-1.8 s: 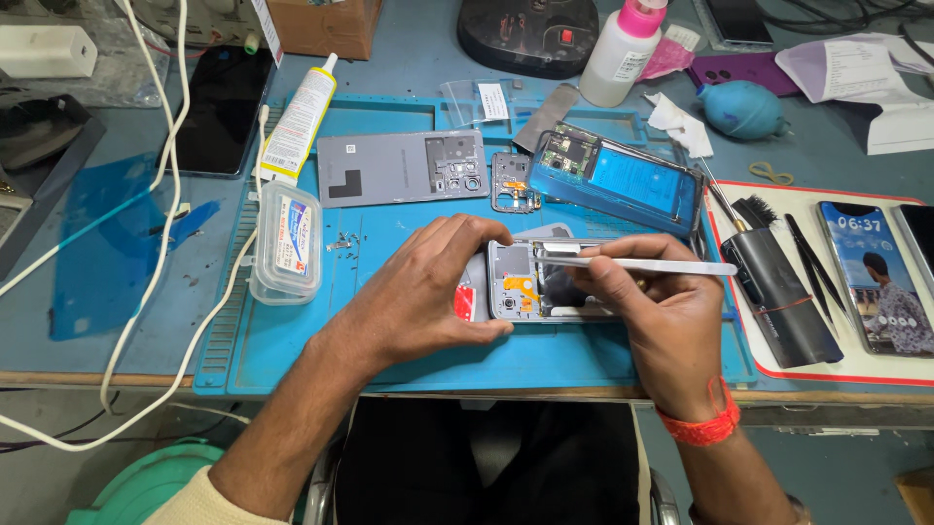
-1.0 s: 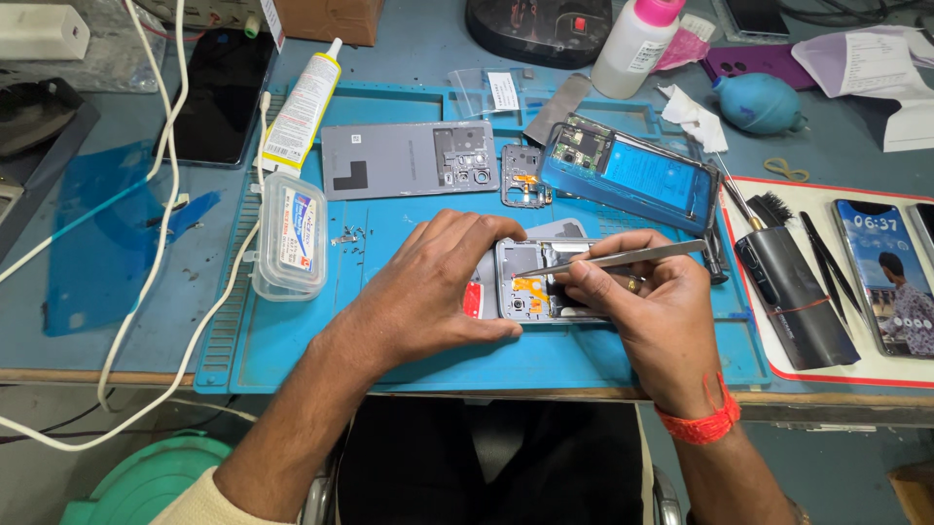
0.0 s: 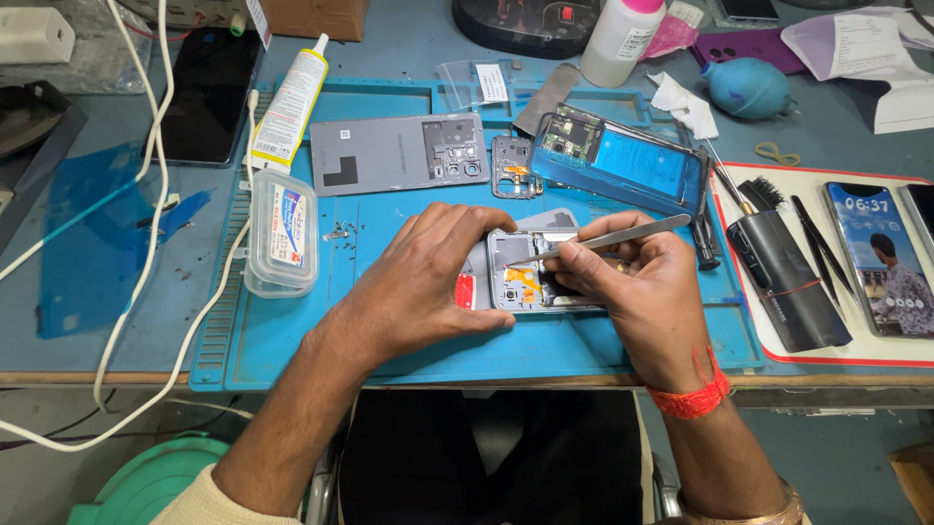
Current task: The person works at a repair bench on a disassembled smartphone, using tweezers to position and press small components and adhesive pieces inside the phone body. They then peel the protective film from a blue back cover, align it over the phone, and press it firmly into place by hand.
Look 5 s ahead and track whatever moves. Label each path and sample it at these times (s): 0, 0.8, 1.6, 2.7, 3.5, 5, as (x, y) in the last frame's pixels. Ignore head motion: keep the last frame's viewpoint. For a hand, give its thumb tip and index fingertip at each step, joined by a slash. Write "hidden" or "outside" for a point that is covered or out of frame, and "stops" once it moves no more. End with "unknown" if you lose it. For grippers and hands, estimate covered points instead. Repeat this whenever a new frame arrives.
silver tweezers: (601, 241) (598, 245) (596, 245) (594, 267) (566, 266) (562, 249)
right hand: (568, 246)/(574, 239) (571, 247)/(581, 239) (571, 246)/(579, 239) (565, 260)/(579, 251) (545, 261)/(552, 251) (543, 253)/(547, 245)

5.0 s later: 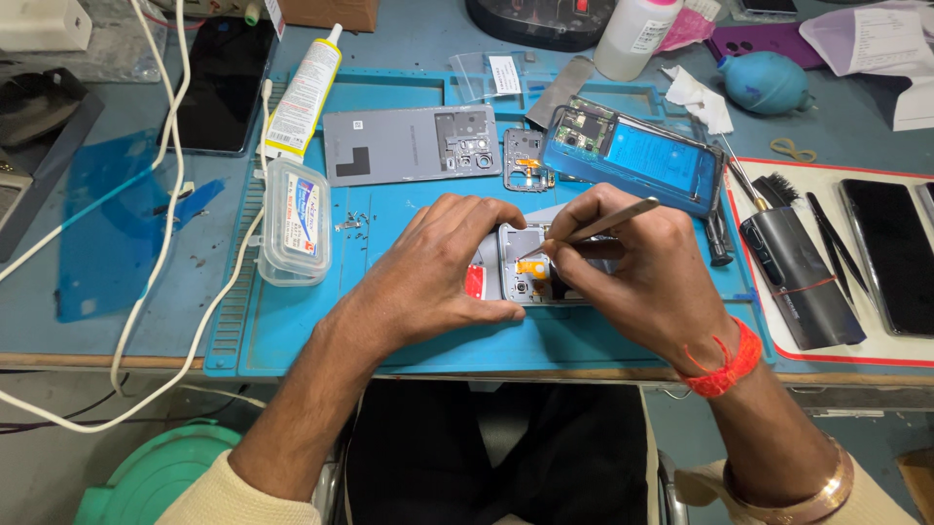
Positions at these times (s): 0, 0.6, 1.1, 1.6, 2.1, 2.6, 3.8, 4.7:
silver tweezers: (591, 230) (733, 218) (709, 253) (681, 266) stops
disassembled phone body with orange flex cable: (578, 265) (589, 263) (570, 266) (557, 273) (557, 274) (557, 274) (586, 161) (444, 166)
grey back cover with camera lenses: (546, 214) (546, 214) (546, 214) (546, 214) (546, 214) (546, 214) (555, 307) (539, 327)
red adhesive sheet with white dots: (474, 281) (474, 281) (474, 281) (474, 281) (432, 293) (432, 262) (429, 232) (449, 245)
left hand: (517, 322)/(515, 225) (516, 324)/(510, 213) (504, 324)/(508, 230) (471, 339)/(468, 221) (436, 330)/(446, 239) (421, 288)/(440, 224) (508, 351)/(523, 260) (456, 271)/(443, 209)
right hand: (554, 247)/(558, 238) (716, 248)/(722, 210) (692, 275)/(708, 250) (670, 288)/(681, 262) (664, 283)/(676, 251) (658, 272)/(672, 235) (599, 230)/(597, 138) (468, 209)/(461, 141)

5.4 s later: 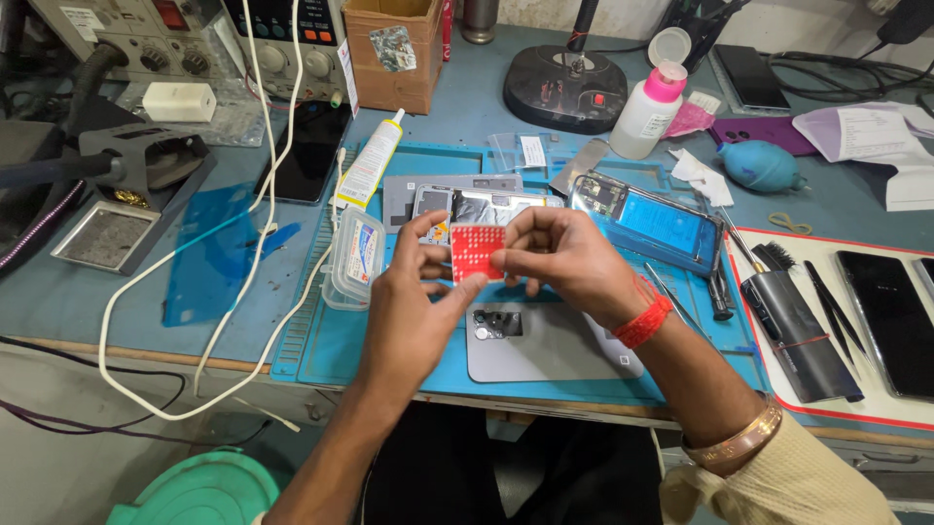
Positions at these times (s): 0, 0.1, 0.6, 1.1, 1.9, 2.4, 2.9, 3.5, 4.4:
red adhesive sheet with white dots: (477, 254) (486, 249) (497, 255) (522, 248) (518, 244) (484, 268) (489, 267) (513, 260) hidden
clear plastic box with labelled lid: (355, 258) (355, 258) (355, 258) (355, 258) (433, 238) (490, 249) (481, 242) (513, 257) (521, 257)
left hand: (482, 283)/(449, 224) (478, 266)/(461, 233) (466, 251)/(474, 251) (317, 244)/(371, 189) (418, 207)/(407, 193) (476, 219)/(466, 210) (441, 211)/(461, 203) (489, 269)/(502, 238) (515, 266)/(503, 234)
right hand: (498, 259)/(504, 253) (505, 256)/(506, 241) (522, 257)/(498, 251) (537, 242)/(525, 232) (530, 258)/(533, 208) (504, 273)/(504, 263) (510, 293)/(502, 273) (535, 282)/(537, 231) (550, 285)/(551, 218)

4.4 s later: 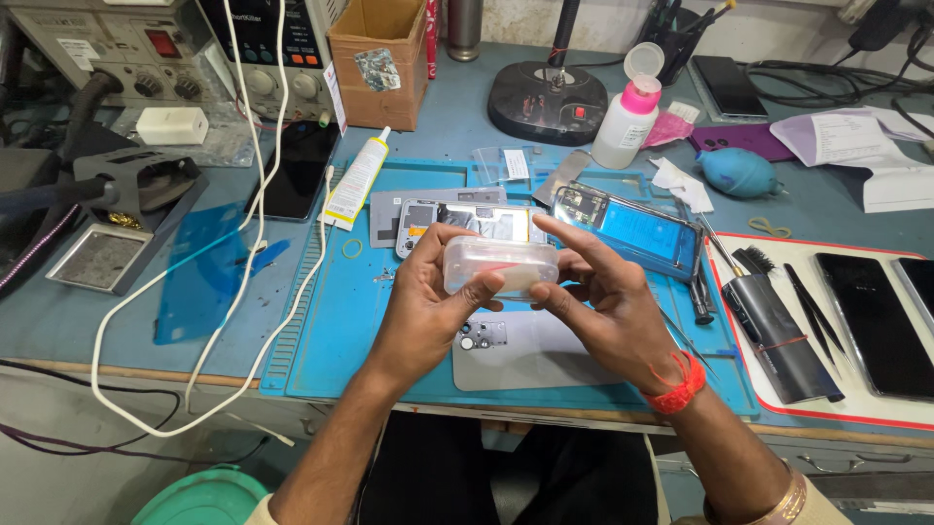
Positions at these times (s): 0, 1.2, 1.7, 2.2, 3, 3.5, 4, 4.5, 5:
clear plastic box with labelled lid: (501, 268) (459, 135) stops
lavender smartphone with round camera: (918, 289) (918, 289) (918, 289) (918, 289) (918, 289) (918, 289) (924, 316) (743, 303) (682, 344)
left hand: (499, 276)/(488, 245) (427, 135)/(446, 121) (449, 148)/(472, 122) (507, 365)/(515, 291) (52, 414)/(9, 313) (614, 376)/(624, 317) (711, 378)/(723, 326) (737, 286)/(717, 227) (672, 337)/(677, 279)
right hand: (535, 294)/(534, 229) (571, 354)/(569, 314) (560, 358)/(559, 316) (549, 368)/(553, 314) (559, 343)/(558, 293) (773, 325)/(809, 279) (903, 346)/outside (797, 337)/(732, 320) (738, 258)/(718, 225)

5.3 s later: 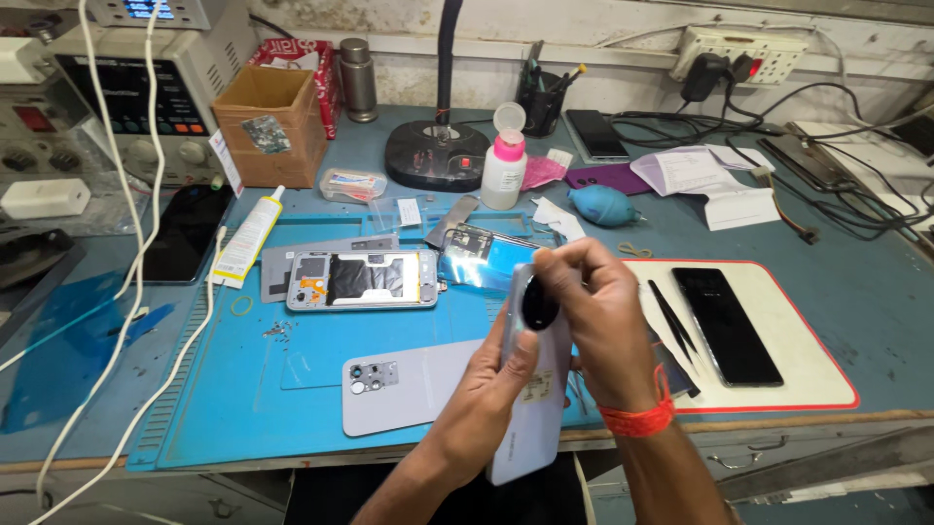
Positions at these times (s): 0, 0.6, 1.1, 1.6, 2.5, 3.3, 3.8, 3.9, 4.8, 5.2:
lavender smartphone with round camera: (531, 372) (444, 332) outside hidden hidden hidden hidden hidden hidden hidden
left hand: (524, 337)/(542, 288) (371, 278)/(415, 222) outside unknown
right hand: (542, 259)/(545, 270) (407, 348)/(453, 240) (61, 488)/(12, 357) unknown

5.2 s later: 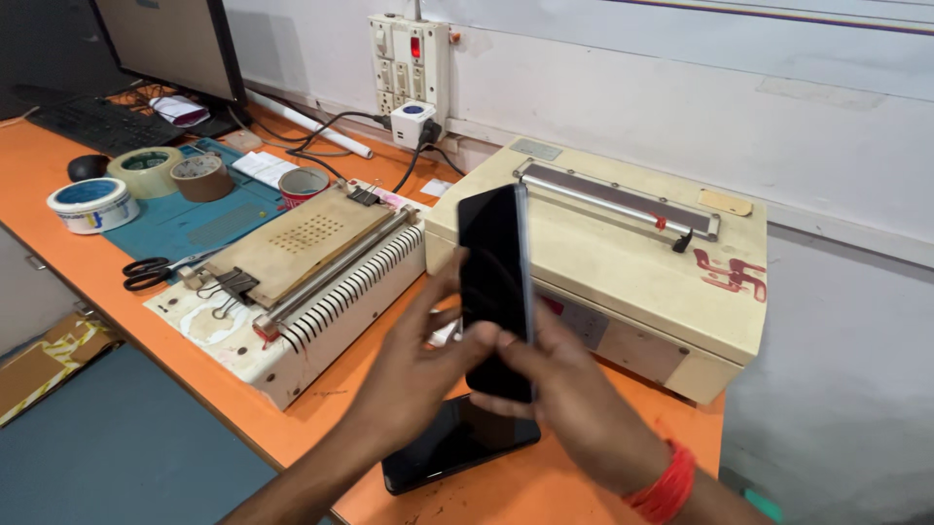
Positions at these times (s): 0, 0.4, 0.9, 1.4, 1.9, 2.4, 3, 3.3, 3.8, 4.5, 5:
lavender smartphone with round camera: (498, 292) (396, 194) (313, 231) (297, 235) hidden hidden hidden hidden hidden hidden hidden
dark teal smartphone with round camera: (458, 440) (458, 440) (458, 440) (458, 440) (553, 442) hidden hidden hidden hidden hidden hidden
left hand: (485, 325)/(449, 255) (406, 247)/(386, 163) (316, 254)/(314, 225) (408, 342)/(407, 281) (507, 450)/(535, 391) unknown
right hand: (506, 334)/(489, 296) (477, 389)/(487, 288) (536, 378)/(523, 309) (579, 400)/(566, 341) outside/(882, 517) unknown

